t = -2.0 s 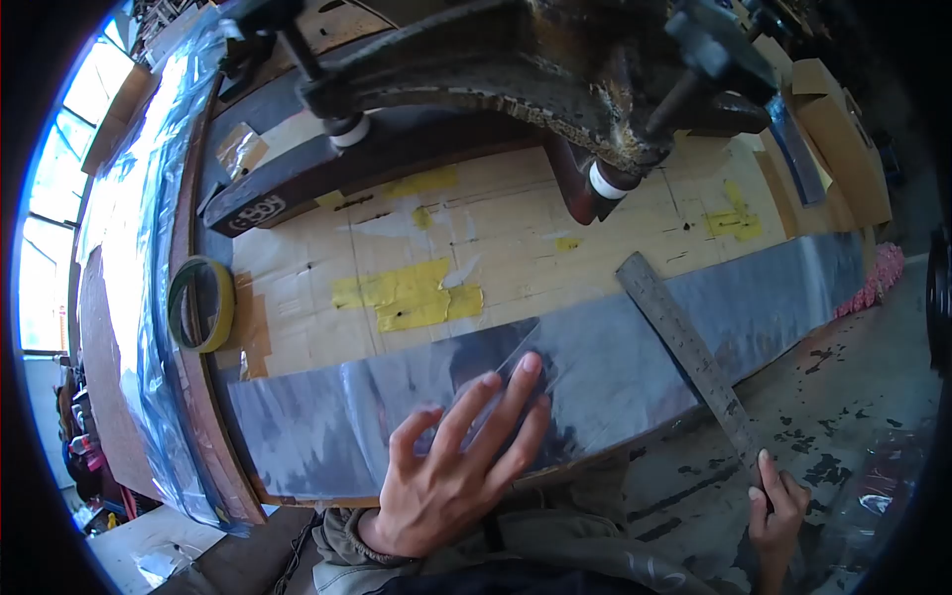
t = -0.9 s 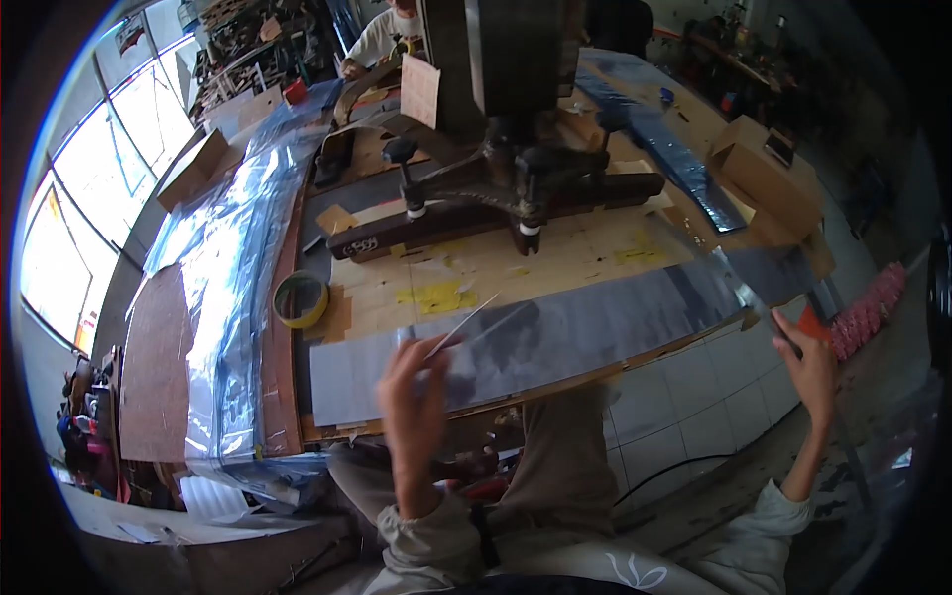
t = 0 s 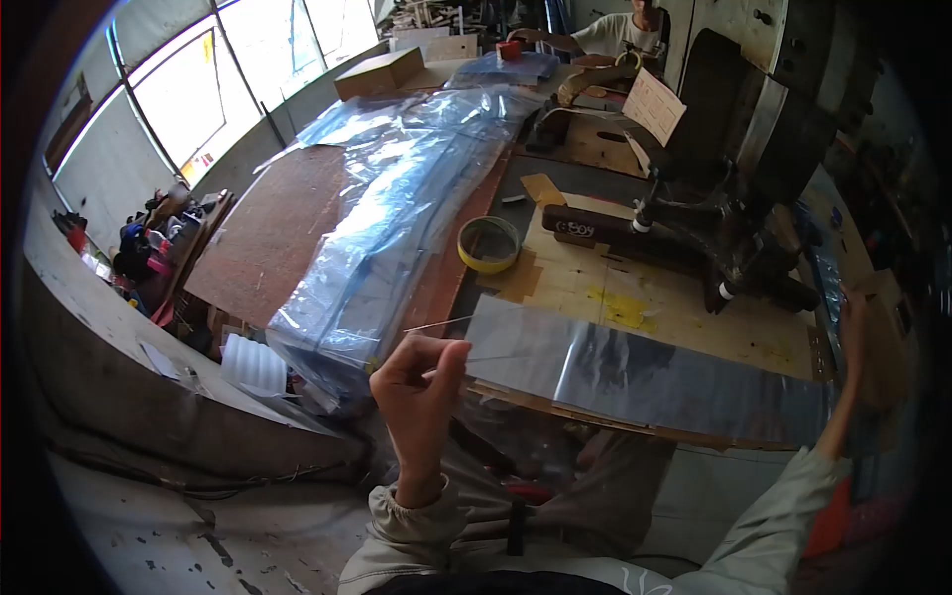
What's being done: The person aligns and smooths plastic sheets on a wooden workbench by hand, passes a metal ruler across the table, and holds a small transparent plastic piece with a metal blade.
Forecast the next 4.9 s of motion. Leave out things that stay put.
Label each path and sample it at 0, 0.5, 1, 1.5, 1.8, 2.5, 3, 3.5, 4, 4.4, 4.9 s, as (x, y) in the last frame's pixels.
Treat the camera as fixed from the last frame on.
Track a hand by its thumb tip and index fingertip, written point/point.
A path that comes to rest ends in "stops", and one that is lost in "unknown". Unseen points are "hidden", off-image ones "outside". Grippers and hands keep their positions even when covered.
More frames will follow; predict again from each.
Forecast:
transparent plastic strip: (446, 339) (565, 417) (535, 417) (359, 459) (377, 456) (613, 449) (696, 354) (603, 447) (611, 427) (619, 414) (601, 419)
left hand: (460, 340)/(458, 351) (570, 365)/(583, 372) (460, 376)/(492, 392) (248, 413)/(265, 442) (293, 405)/(313, 438) (546, 502)/(566, 489) (548, 525)/(550, 513) (543, 516)/(548, 501) (586, 465)/(585, 441) (598, 448)/(594, 442) (592, 450)/(584, 433)
right hand: (843, 300)/(843, 286) (569, 488)/(565, 454) (626, 472)/(644, 449) (662, 468)/(680, 451) (745, 482)/(757, 470) (665, 431)/(647, 415) (807, 281)/(800, 251) (658, 434)/(629, 422) (667, 408)/(641, 413) (661, 388)/(644, 373) (593, 391)/(631, 337)

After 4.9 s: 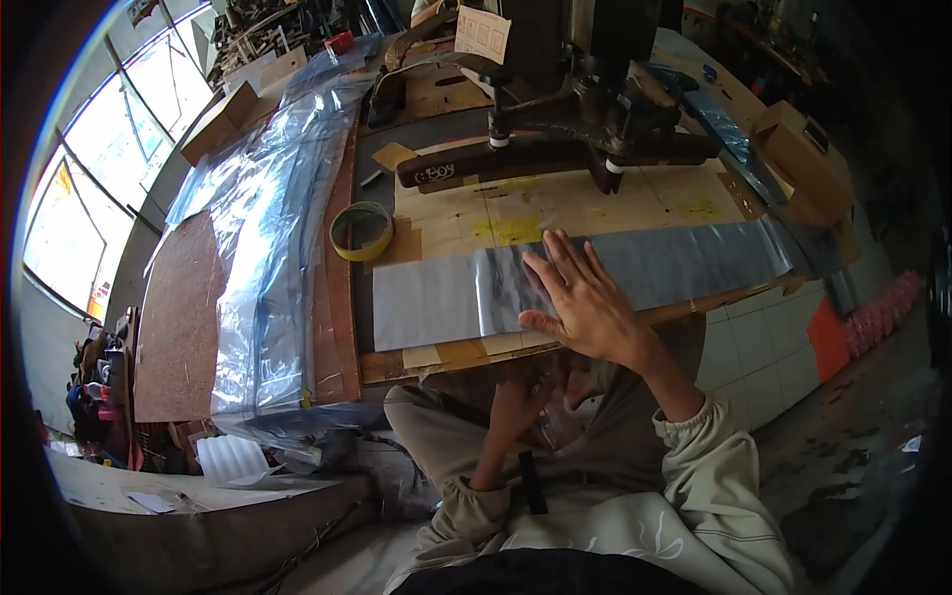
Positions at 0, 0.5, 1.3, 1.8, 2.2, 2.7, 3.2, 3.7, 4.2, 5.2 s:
transparent plastic strip: (547, 345) (550, 346) (540, 310) (537, 308) stops
left hand: (557, 378)/(542, 366) (583, 414)/(580, 408) (568, 361)/(561, 357) (558, 351)/(558, 352) (562, 354)/(555, 350) (554, 352)/(558, 350) (555, 354)/(559, 354) (550, 362)/(553, 363) (546, 367)/(550, 363) (556, 373)/(558, 364)
right hand: (521, 322)/(534, 253) (530, 313)/(543, 261) (533, 259)/(535, 217) (532, 250)/(534, 210) stops

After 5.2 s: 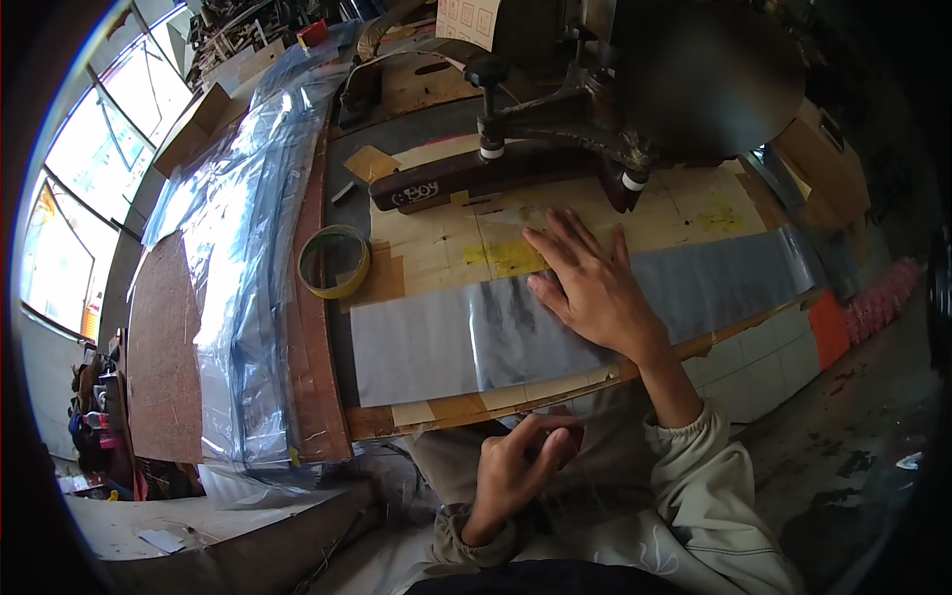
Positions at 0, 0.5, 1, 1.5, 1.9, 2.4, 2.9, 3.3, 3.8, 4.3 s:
transparent plastic strip: (541, 348) (540, 350) (539, 352) (538, 371) (552, 364) (543, 358) stops
left hand: (563, 429)/(566, 416) (549, 431)/(558, 421) (549, 429)/(560, 422) (543, 443)/(527, 416) (541, 402)/(540, 393) (547, 399)/(538, 387) (544, 400)/(546, 396) stops
right hand: (537, 280)/(537, 230) (534, 282)/(535, 230) (531, 283)/(536, 234) (563, 333)/(565, 277) (580, 412)/(580, 377) (572, 401)/(570, 364) stops

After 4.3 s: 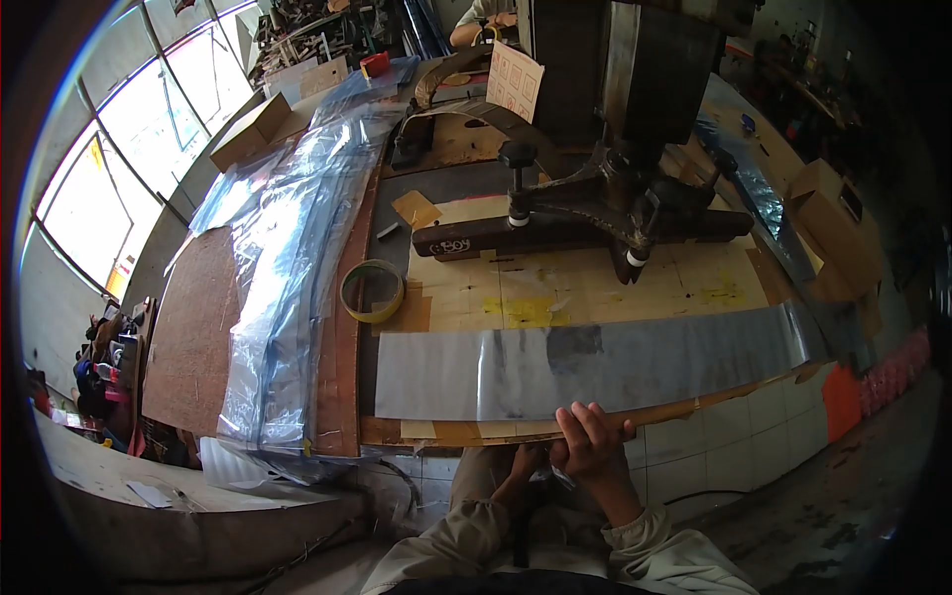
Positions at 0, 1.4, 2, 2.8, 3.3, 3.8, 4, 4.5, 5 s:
transparent plastic strip: (543, 409) (548, 401) (545, 415) (587, 414) (554, 500) (565, 472) (564, 477) (558, 478) (555, 477)
left hand: (542, 439)/(547, 436) (539, 438)/(540, 428) (514, 452)/(519, 439) (509, 471)/(526, 459) (492, 467)/(553, 443) (533, 495)/(561, 456) (535, 501)/(564, 463) (530, 511)/(566, 471) (527, 516)/(560, 464)
right hand: (557, 442)/(558, 413) (557, 443)/(562, 411) (553, 444)/(560, 417) (644, 394)/(642, 374) (569, 579)/(579, 568) (594, 445)/(604, 425) (599, 438)/(614, 407) (601, 445)/(624, 399) (609, 464)/(588, 447)

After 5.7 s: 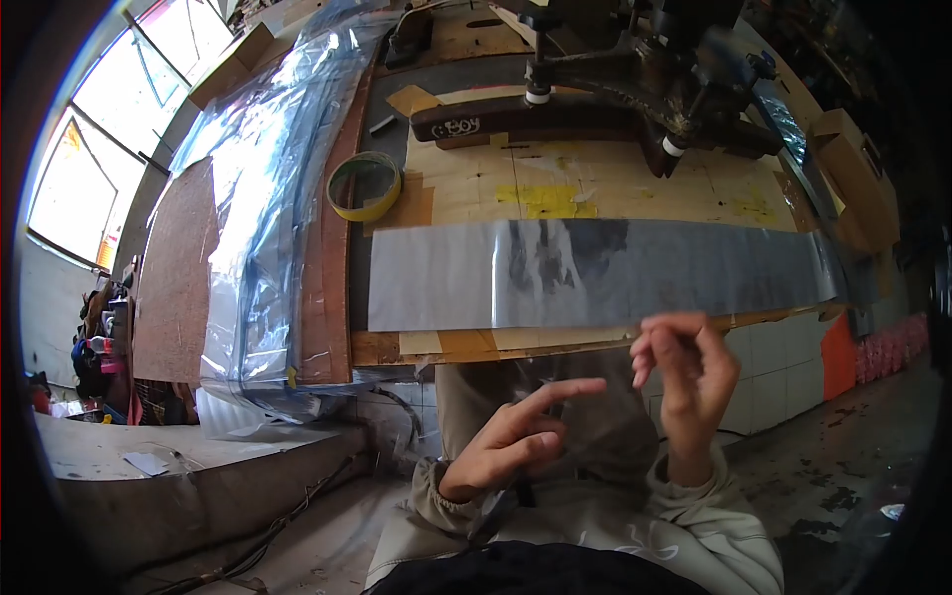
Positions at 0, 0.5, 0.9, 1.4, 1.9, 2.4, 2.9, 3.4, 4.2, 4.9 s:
transparent plastic strip: (595, 390) (569, 269) (552, 301) (555, 292) (556, 285) (554, 281) stops
left hand: (557, 444)/(588, 378) (555, 398)/(562, 397) (544, 399)/(556, 404) (543, 373)/(560, 374) (550, 370)/(566, 366) (544, 362)/(562, 362) stops
right hand: (659, 330)/(647, 323) (599, 109)/(604, 110) (529, 241)/(550, 185) (524, 233)/(557, 169) (523, 226)/(553, 163) (525, 216)/(557, 155) (525, 212)/(556, 155) (526, 209)/(555, 152) (524, 213)/(546, 168) (524, 212)/(545, 167)

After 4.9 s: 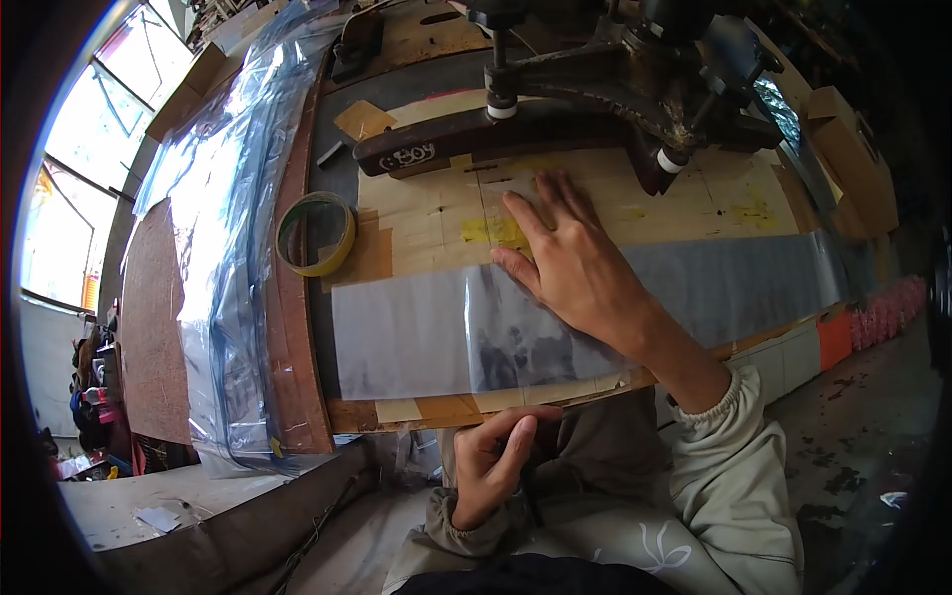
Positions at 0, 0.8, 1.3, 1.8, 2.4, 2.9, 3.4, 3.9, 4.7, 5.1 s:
transparent plastic strip: (534, 327) (532, 329) (534, 326) (535, 327) (533, 336) (547, 372) (541, 362) stops
left hand: (530, 417)/(550, 410) (529, 416)/(551, 409) (528, 415)/(550, 408) (530, 413)/(550, 410) (531, 429)/(546, 405) (502, 420)/(470, 383) (508, 400)/(480, 389) (504, 395)/(476, 386) (507, 398)/(476, 387) (509, 401)/(481, 392)

